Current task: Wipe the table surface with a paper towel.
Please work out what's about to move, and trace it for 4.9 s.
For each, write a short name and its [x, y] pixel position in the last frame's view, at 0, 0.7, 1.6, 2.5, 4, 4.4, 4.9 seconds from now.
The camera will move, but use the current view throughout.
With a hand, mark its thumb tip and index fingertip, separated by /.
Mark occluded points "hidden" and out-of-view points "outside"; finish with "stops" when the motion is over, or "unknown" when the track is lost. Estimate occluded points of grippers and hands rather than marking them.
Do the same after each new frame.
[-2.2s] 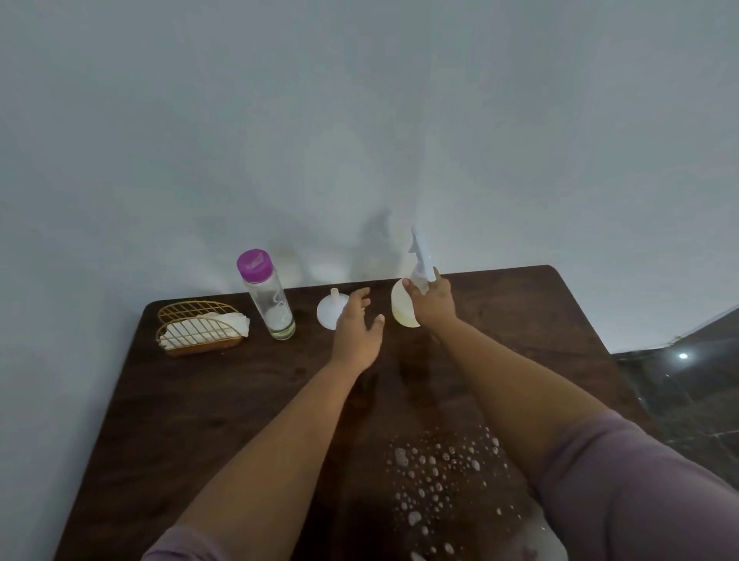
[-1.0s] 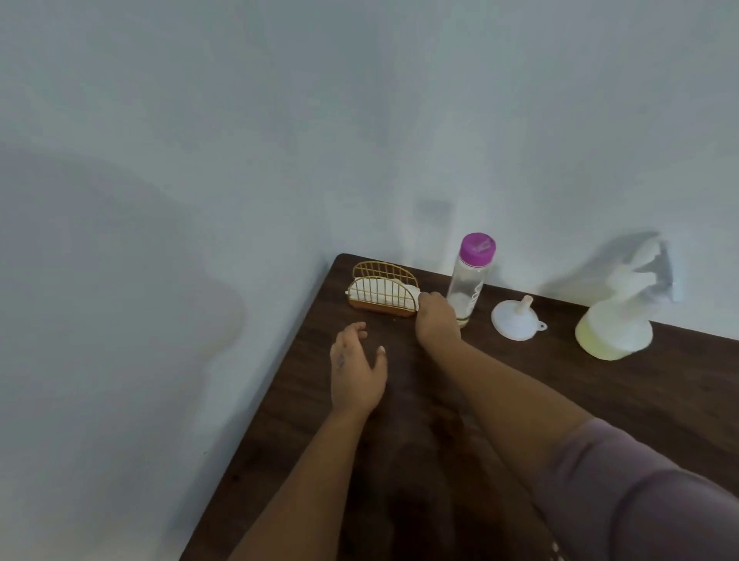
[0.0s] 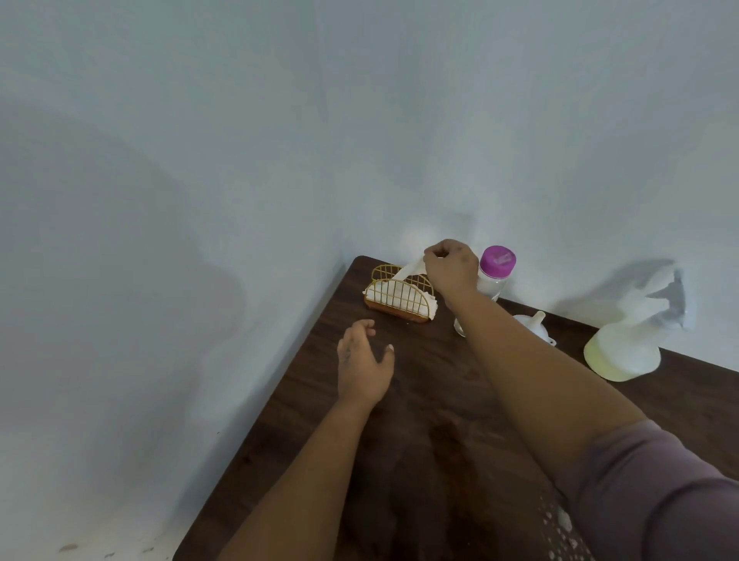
white paper towel: [410, 268] [493, 366] outside [535, 559] outside outside outside
left hand: [390, 344]/[373, 320] [481, 361]/[484, 361] outside [485, 515]/[498, 485] outside outside/[484, 556] outside/[472, 557]
right hand: [435, 249]/[431, 251] [527, 382]/[527, 380] outside outside/[507, 530] outside outside outside

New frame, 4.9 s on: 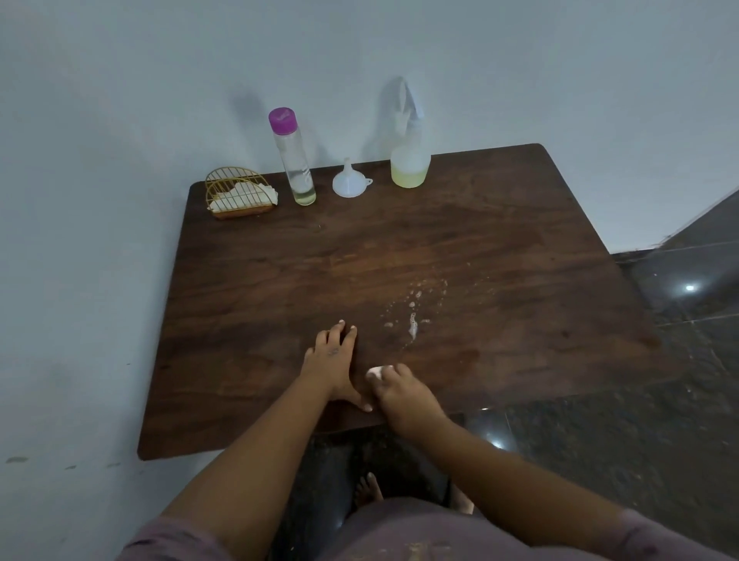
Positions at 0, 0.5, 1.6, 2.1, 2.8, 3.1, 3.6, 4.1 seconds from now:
white paper towel: [376, 374] [446, 297] [484, 251] [424, 250] [403, 219] [362, 274] [456, 232] [465, 212]
left hand: [369, 408]/[352, 324] [367, 405]/[351, 325] [380, 339]/[352, 295] [375, 352]/[353, 290] [314, 312]/[325, 290] [321, 315]/[323, 298] [365, 290]/[365, 280] [379, 274]/[378, 265]
right hand: [379, 396]/[369, 372] [452, 310]/[448, 308] [492, 263]/[483, 255] [433, 260]/[427, 249] [415, 226]/[404, 215] [374, 278]/[362, 278] [459, 236]/[455, 229] [478, 210]/[471, 203]

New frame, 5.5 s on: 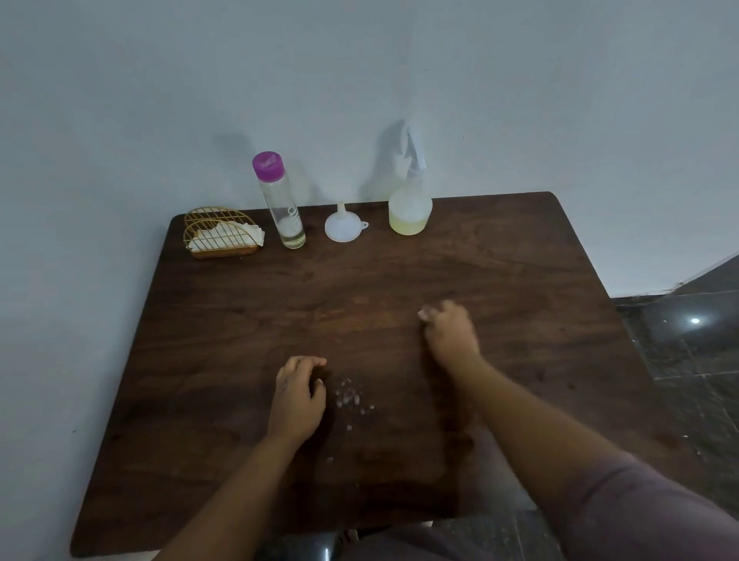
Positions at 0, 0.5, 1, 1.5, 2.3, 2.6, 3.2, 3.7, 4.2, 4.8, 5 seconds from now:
white paper towel: [425, 313] [500, 344] [382, 364] [317, 516] [325, 480] [334, 468] [408, 441] [310, 493] [300, 485] [351, 391] [335, 385]
left hand: [316, 381]/[324, 364] [302, 411]/[310, 392] [272, 439]/[280, 419] [258, 465]/[260, 447] [276, 484]/[279, 470] [270, 487]/[269, 481] [264, 493]/[264, 485] [262, 481]/[262, 474] [255, 481]/[256, 474] [243, 477]/[244, 469] [247, 475]/[247, 465]
right hand: [434, 321]/[427, 310] [506, 355]/[505, 346] [396, 373]/[388, 356] [323, 512]/[319, 506] [337, 480]/[326, 466] [346, 472]/[336, 445] [413, 445]/[415, 427] [320, 504]/[305, 470] [310, 487]/[299, 475] [349, 385]/[351, 381] [342, 388]/[338, 372]

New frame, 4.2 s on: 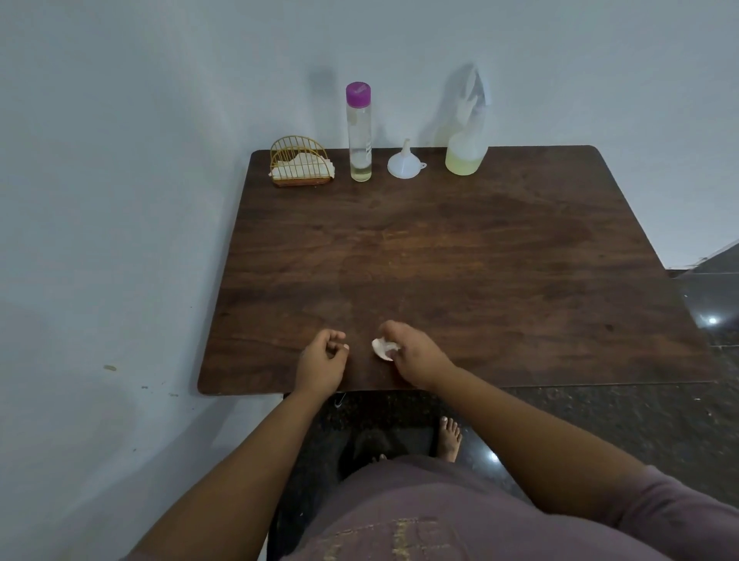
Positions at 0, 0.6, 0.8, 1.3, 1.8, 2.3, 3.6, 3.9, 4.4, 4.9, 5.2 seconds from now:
white paper towel: [383, 348] [423, 284] [404, 285] [442, 346] [393, 379] [394, 403] [451, 227] [425, 263] [462, 212] [410, 278] [441, 256]
left hand: [344, 346]/[346, 340] [337, 340]/[336, 335] [339, 340]/[338, 333] [346, 339]/[346, 333] [350, 338]/[350, 332] [361, 336]/[362, 331] [391, 274]/[392, 268] [387, 277]/[388, 269] [376, 290]/[377, 283] stops
right hand: [391, 350]/[382, 341] [422, 278]/[422, 277] [412, 286]/[406, 276] [436, 346]/[438, 346] [386, 382]/[388, 381] [389, 399]/[394, 396] [456, 228]/[447, 228] [429, 264]/[420, 264] [467, 213]/[456, 209] [414, 272]/[410, 274] [442, 260]/[443, 248]

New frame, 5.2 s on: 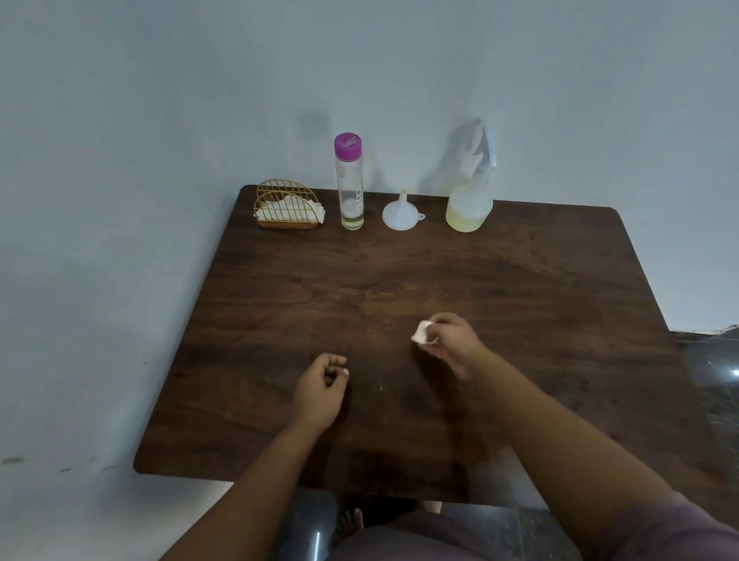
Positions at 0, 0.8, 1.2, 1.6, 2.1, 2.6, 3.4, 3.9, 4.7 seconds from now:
white paper towel: [424, 333] [437, 293] [372, 388] [360, 404] [393, 306] [347, 484] [351, 517] [484, 431] outside
left hand: [344, 370]/[346, 364] [345, 372]/[348, 366] [345, 375]/[347, 371] [336, 387]/[338, 382] [314, 396]/[317, 390] [315, 402]/[316, 397] [326, 428]/[328, 426] [470, 405]/[473, 400] [723, 337]/[722, 331]
right hand: [425, 338]/[427, 325] [446, 289]/[433, 279] [375, 388]/[362, 378] [370, 416]/[359, 403] [405, 305]/[391, 305] [361, 492]/[358, 494] [362, 515]/[342, 512] [489, 429]/[481, 416] outside

